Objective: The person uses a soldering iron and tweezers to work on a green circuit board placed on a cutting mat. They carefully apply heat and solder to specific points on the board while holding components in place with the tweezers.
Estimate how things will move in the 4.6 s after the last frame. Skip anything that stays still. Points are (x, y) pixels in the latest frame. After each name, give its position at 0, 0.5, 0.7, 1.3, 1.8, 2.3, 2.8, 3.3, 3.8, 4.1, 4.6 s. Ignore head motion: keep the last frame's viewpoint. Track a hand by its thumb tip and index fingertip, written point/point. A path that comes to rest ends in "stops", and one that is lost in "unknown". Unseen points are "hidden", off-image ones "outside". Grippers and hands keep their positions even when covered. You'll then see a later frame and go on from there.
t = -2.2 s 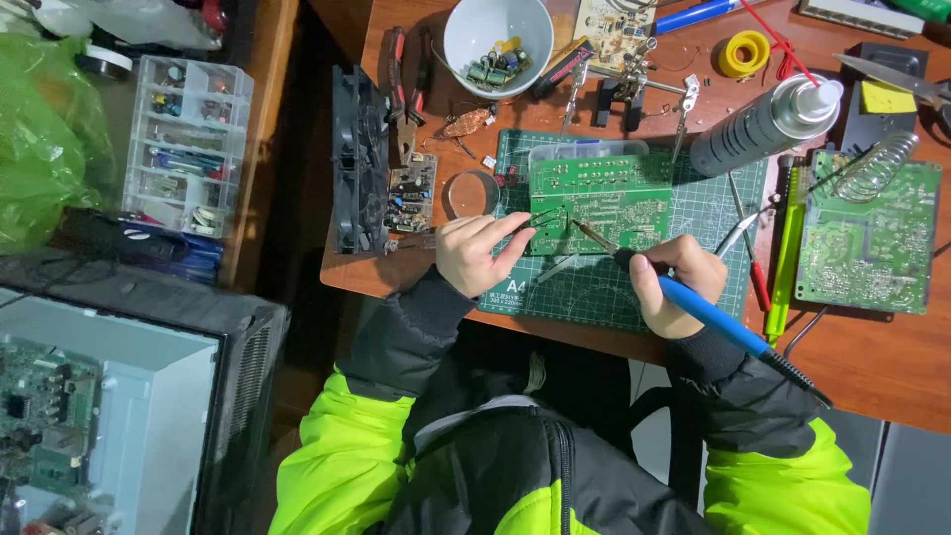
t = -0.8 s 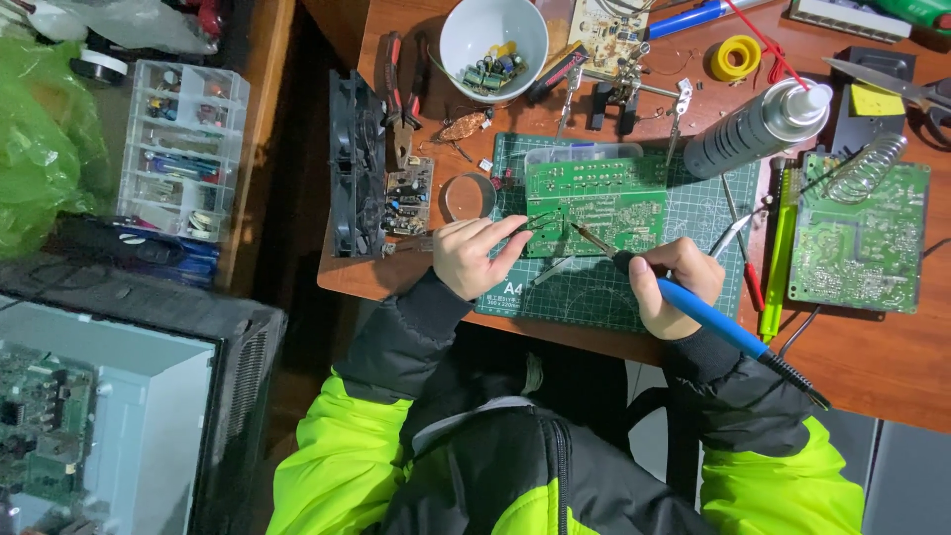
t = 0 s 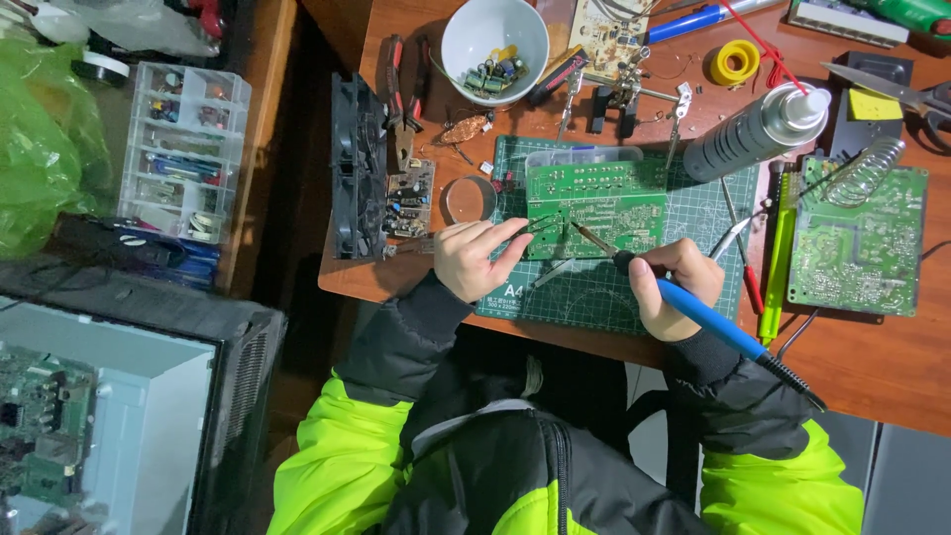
blue soldering iron: (689, 305) (690, 304) (689, 304) (691, 304) (692, 305) (690, 303) (689, 304) (691, 305) (705, 316) (717, 311) (765, 302)
thin black tweezers: (528, 226) (528, 226) (528, 227) (527, 226) (528, 227) (528, 226) (528, 227) (528, 227) (523, 221) (523, 219) (559, 258)
left hand: (527, 235)/(528, 223) (527, 235)/(528, 223) (527, 235)/(528, 223) (526, 235)/(527, 223) (527, 235)/(528, 223) (527, 236)/(528, 225) (527, 235)/(528, 223) (527, 235)/(529, 222) (522, 231)/(525, 215) (515, 231)/(523, 213) (556, 269)/(555, 254)
right hand: (643, 250)/(641, 263) (643, 250)/(642, 262) (645, 250)/(642, 264) (645, 250)/(645, 261) (645, 251)/(643, 263) (640, 248)/(639, 261) (643, 249)/(641, 262) (645, 250)/(644, 265) (662, 273)/(659, 285) (678, 269)/(676, 279) (737, 261)/(739, 258)

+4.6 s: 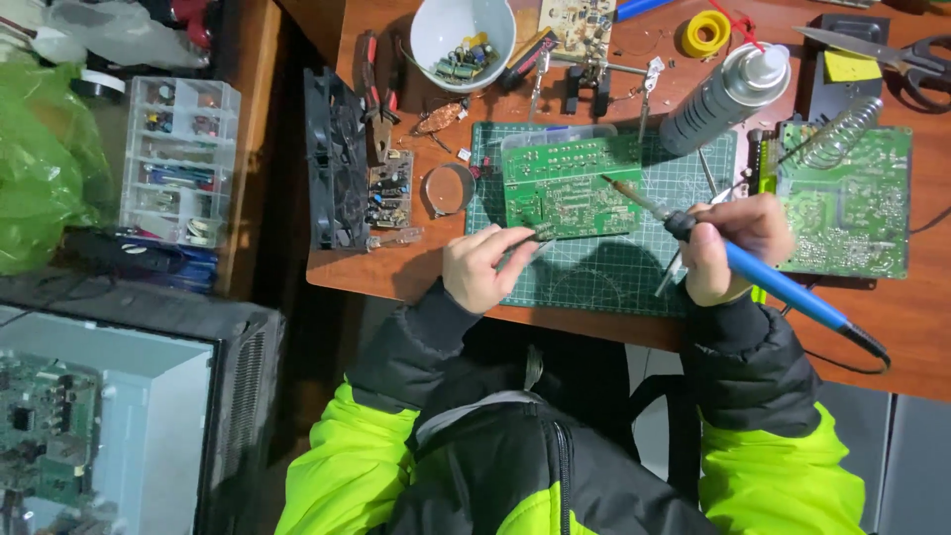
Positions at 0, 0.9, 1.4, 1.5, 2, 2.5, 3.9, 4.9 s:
blue soldering iron: (737, 262) (721, 291) (720, 290) (719, 290) (721, 288) (726, 282) (695, 258) (689, 251)
thin black tweezers: (535, 236) (551, 253) (556, 254) (556, 253) (555, 255) (554, 249) (523, 188) (522, 189)
left hand: (533, 248)/(531, 233) (554, 260)/(550, 254) (558, 262)/(546, 264) (557, 262)/(548, 261) (555, 260)/(551, 261) (552, 259)/(554, 249) (518, 196)/(525, 179) (519, 198)/(527, 182)
right hand: (706, 222)/(710, 220) (684, 255)/(690, 265) (682, 255)/(687, 262) (684, 253)/(686, 261) (685, 250)/(688, 257) (703, 246)/(706, 249) (661, 215)/(662, 227) (646, 202)/(645, 218)

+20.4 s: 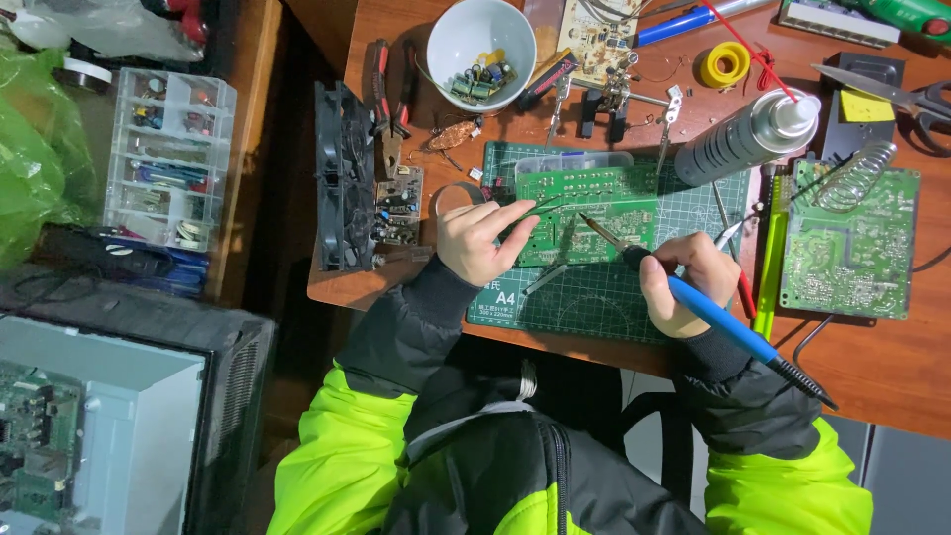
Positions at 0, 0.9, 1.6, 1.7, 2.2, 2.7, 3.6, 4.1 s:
blue soldering iron: (700, 303) (730, 329) (730, 350) (731, 347) (728, 340) (742, 326) (719, 305) (712, 309)
thin black tweezers: (536, 210) (549, 233) (577, 296) (577, 295) (574, 300) (566, 281) (526, 219) (528, 231)
left hand: (532, 217)/(536, 204) (544, 241)/(551, 231) (575, 301)/(575, 293) (574, 302)/(575, 294) (569, 302)/(575, 298) (557, 281)/(555, 290) (518, 222)/(520, 217) (521, 231)/(524, 227)
right hand: (654, 249)/(654, 261) (714, 297)/(719, 296) (698, 318)/(686, 314) (700, 315)/(688, 313) (694, 305)/(684, 305) (717, 288)/(707, 290) (701, 268)/(692, 271) (684, 266)/(681, 278)

